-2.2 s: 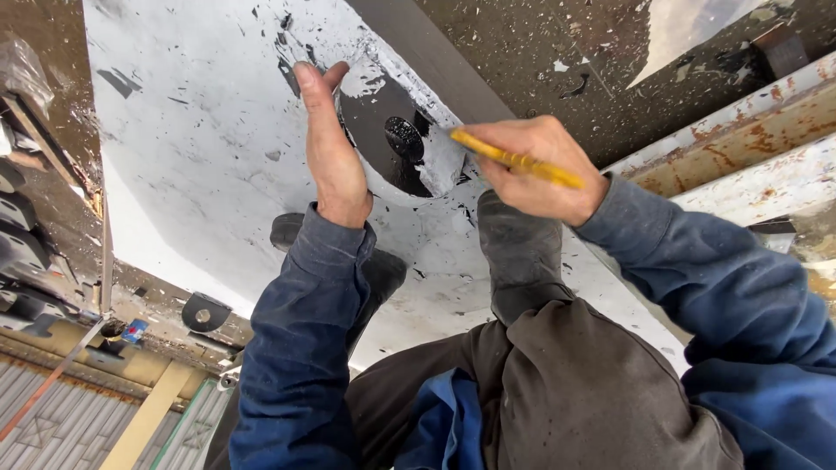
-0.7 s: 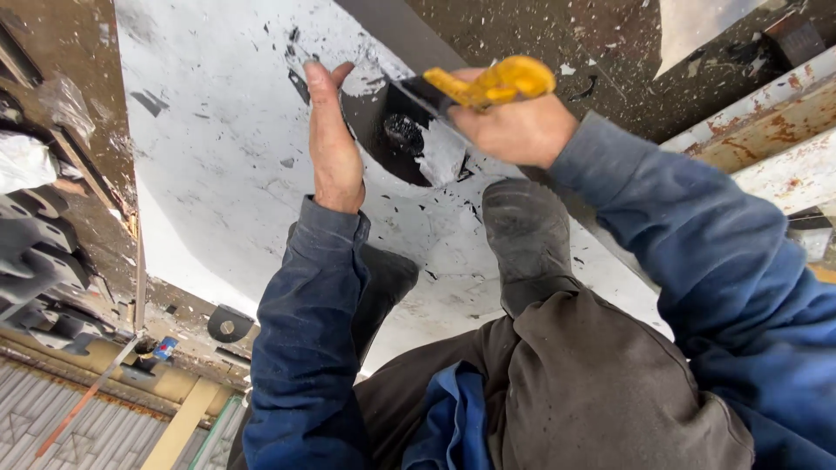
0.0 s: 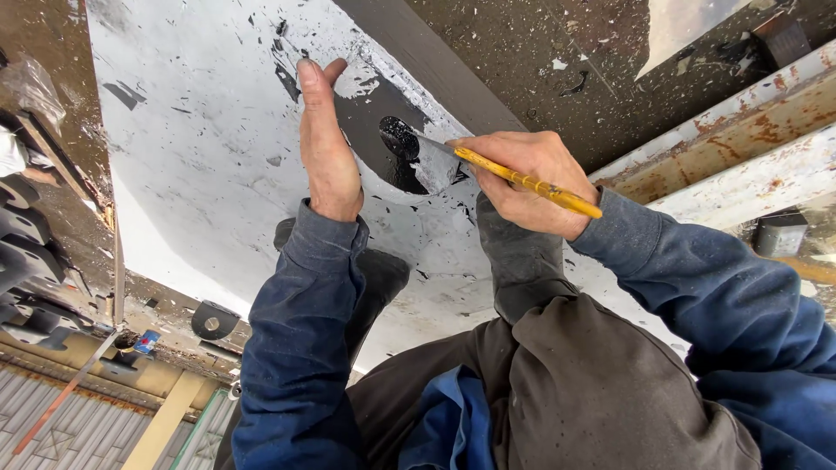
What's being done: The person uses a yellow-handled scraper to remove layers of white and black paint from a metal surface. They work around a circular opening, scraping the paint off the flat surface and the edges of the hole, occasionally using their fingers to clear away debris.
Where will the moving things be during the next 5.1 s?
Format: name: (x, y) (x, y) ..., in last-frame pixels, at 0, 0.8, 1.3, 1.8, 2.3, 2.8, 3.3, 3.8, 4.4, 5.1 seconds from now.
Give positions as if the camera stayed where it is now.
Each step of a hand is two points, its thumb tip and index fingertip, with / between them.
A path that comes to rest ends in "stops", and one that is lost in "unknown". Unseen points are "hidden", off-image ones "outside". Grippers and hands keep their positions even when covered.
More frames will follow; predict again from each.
yellow-handled scraper: (496, 168) (511, 162) (511, 170) (500, 155) (508, 145) (487, 143) (457, 153) (483, 159) (482, 162) (481, 134)
right hand: (474, 164)/(458, 142) (485, 163)/(470, 137) (485, 166)/(465, 137) (479, 158)/(455, 134) (489, 163)/(471, 139) (470, 155)/(453, 132) (453, 151)/(430, 125) (462, 171)/(445, 147) (463, 161)/(449, 134) (462, 147)/(441, 121)

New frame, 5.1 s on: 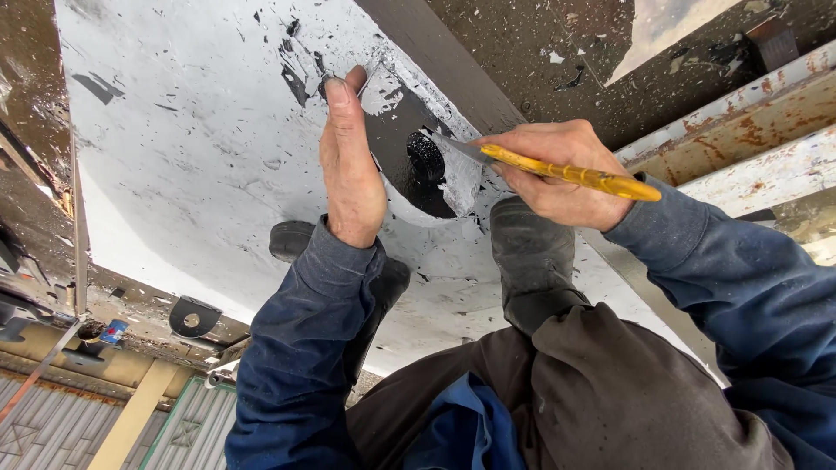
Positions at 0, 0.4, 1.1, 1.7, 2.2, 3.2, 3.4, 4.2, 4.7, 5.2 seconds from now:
yellow-handled scraper: (525, 162) (505, 124) (513, 161) (530, 175) (495, 100) (509, 156) (521, 169) (481, 117) (486, 150) (515, 164)
left hand: (331, 96)/(366, 68) (331, 106)/(356, 78) (328, 108)/(361, 74) (325, 105)/(364, 66) (332, 105)/(351, 68) (341, 112)/(353, 82) (343, 112)/(356, 73) (358, 104)/(352, 70) (353, 106)/(368, 110) (355, 110)/(356, 73)
right hand: (502, 173)/(482, 146) (498, 148)/(484, 132) (487, 164)/(471, 137) (503, 189)/(494, 164) (465, 128)/(453, 95) (520, 171)/(507, 150) (512, 185)/(498, 162) (479, 141)/(475, 120) (491, 172)/(476, 148) (507, 176)/(496, 152)

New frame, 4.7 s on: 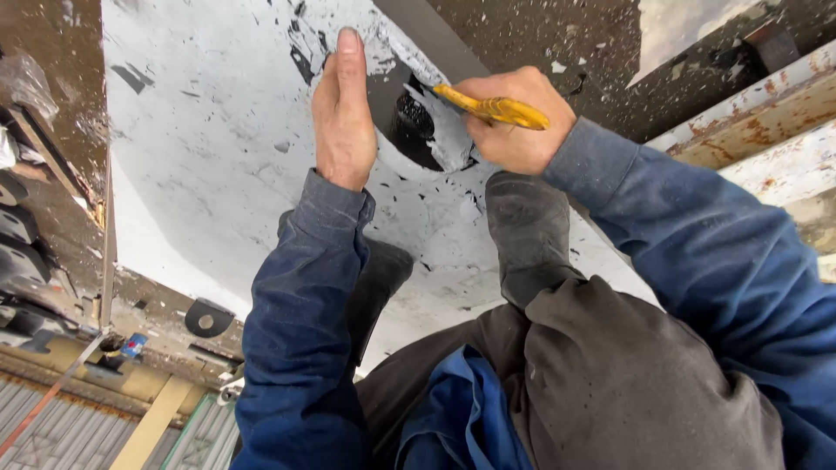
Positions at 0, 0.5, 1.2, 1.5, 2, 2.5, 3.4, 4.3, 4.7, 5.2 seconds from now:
yellow-handled scraper: (468, 103) (496, 117) (525, 105) (544, 166) (560, 142) (549, 166) (465, 180) (548, 143) (549, 138) (547, 145)
left hand: (345, 59)/(364, 78) (344, 53)/(352, 40) (362, 76)/(348, 19) (298, 117)/(313, 64) (476, 198)/(499, 215) (485, 186)/(515, 193) (401, 216)/(431, 204) (476, 163)/(511, 172) (480, 158)/(508, 164) (476, 161)/(499, 174)
right hand: (472, 123)/(459, 102) (488, 128)/(477, 106) (471, 112)/(490, 88) (498, 178)/(488, 146) (534, 166)/(519, 153) (529, 182)/(514, 183) (457, 201)/(447, 164) (524, 164)/(513, 150) stops

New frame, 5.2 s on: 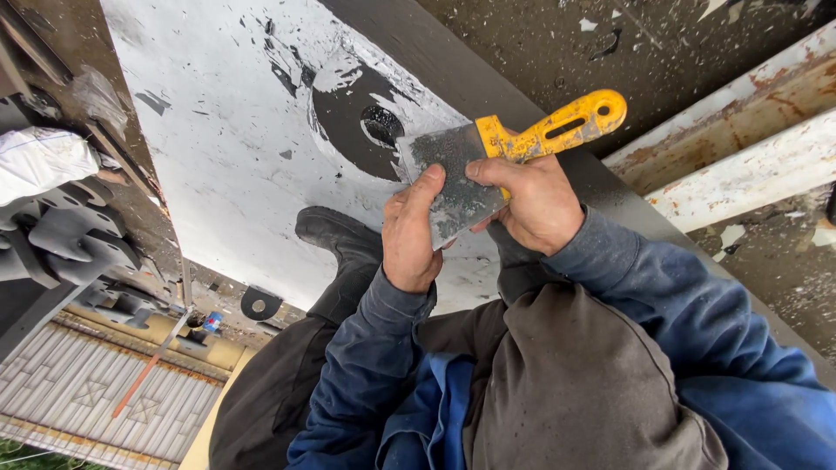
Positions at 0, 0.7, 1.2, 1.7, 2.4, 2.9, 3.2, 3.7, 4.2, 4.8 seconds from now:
yellow-handled scraper: (503, 150) (495, 156) (493, 143) (493, 149) (486, 158) (479, 161) (475, 159) (482, 164) (498, 167) (489, 151)
left hand: (429, 173)/(457, 181) (417, 183)/(451, 186) (413, 174)/(440, 187) (406, 174)/(438, 186) (398, 185)/(431, 196) (390, 180)/(425, 184) (384, 180)/(418, 187) (408, 210)/(438, 224) (421, 182)/(454, 183) (395, 184)/(428, 191)
right hand: (480, 166)/(472, 151) (470, 179)/(465, 144) (464, 168)/(449, 156) (463, 171)/(453, 156) (458, 176)/(442, 167) (452, 178)/(439, 165) (449, 175)/(433, 163) (473, 192)/(460, 180) (481, 174)/(467, 164) (460, 176)/(445, 149)

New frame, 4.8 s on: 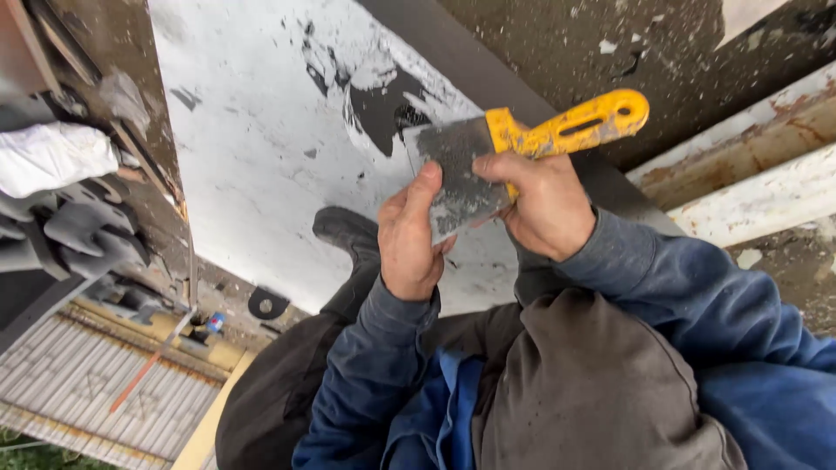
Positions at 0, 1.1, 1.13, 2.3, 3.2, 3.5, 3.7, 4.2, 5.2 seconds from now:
yellow-handled scraper: (516, 144) (509, 140) (507, 145) (538, 169) (452, 179) (415, 151) (447, 180) (417, 183) (411, 101)
left hand: (421, 172)/(451, 182) (417, 166)/(453, 173) (417, 165)/(452, 173) (385, 197)/(419, 217) (407, 186)/(391, 149) (403, 173)/(386, 135) (415, 184)/(404, 163) (420, 184)/(403, 156) (411, 181)/(396, 139)
right hand: (486, 167)/(472, 140) (482, 157)/(466, 147) (483, 157)/(467, 146) (495, 194)/(483, 148) (429, 181)/(394, 157) (394, 144)/(363, 116) (427, 170)/(396, 149) (411, 178)/(376, 151) (386, 110)/(367, 87)

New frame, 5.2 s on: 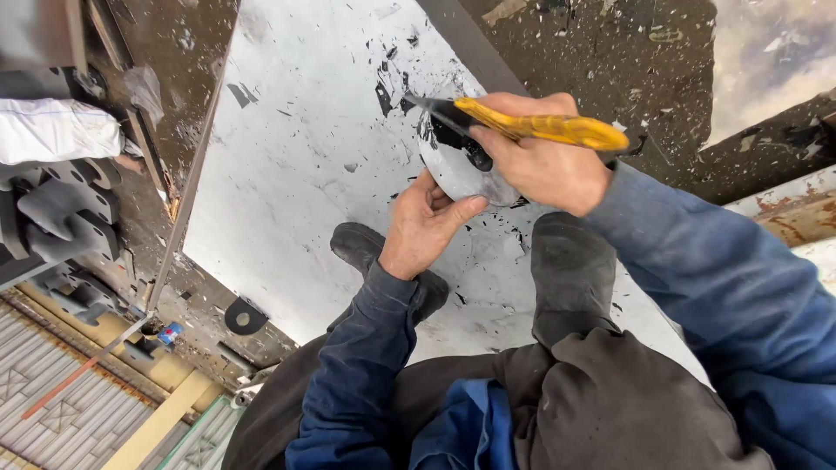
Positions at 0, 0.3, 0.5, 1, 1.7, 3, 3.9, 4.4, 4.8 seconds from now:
yellow-handled scraper: (504, 123) (521, 162) (507, 144) (510, 173) (477, 130) (522, 163) (434, 243) (403, 206) (427, 242)
left hand: (477, 197)/(464, 159) (477, 199)/(460, 156) (478, 203)/(462, 165) (480, 196)/(460, 155) (477, 199)/(463, 164) (476, 197)/(458, 153) (396, 197)/(389, 174) (386, 179)/(380, 158) (401, 198)/(394, 188)
right hand: (479, 127)/(468, 105) (480, 156)/(471, 131) (478, 151)/(472, 129) (475, 154)/(464, 130) (457, 130)/(447, 114) (487, 160)/(481, 140) (426, 214)/(406, 189) (405, 193)/(388, 168) (416, 229)/(397, 202)

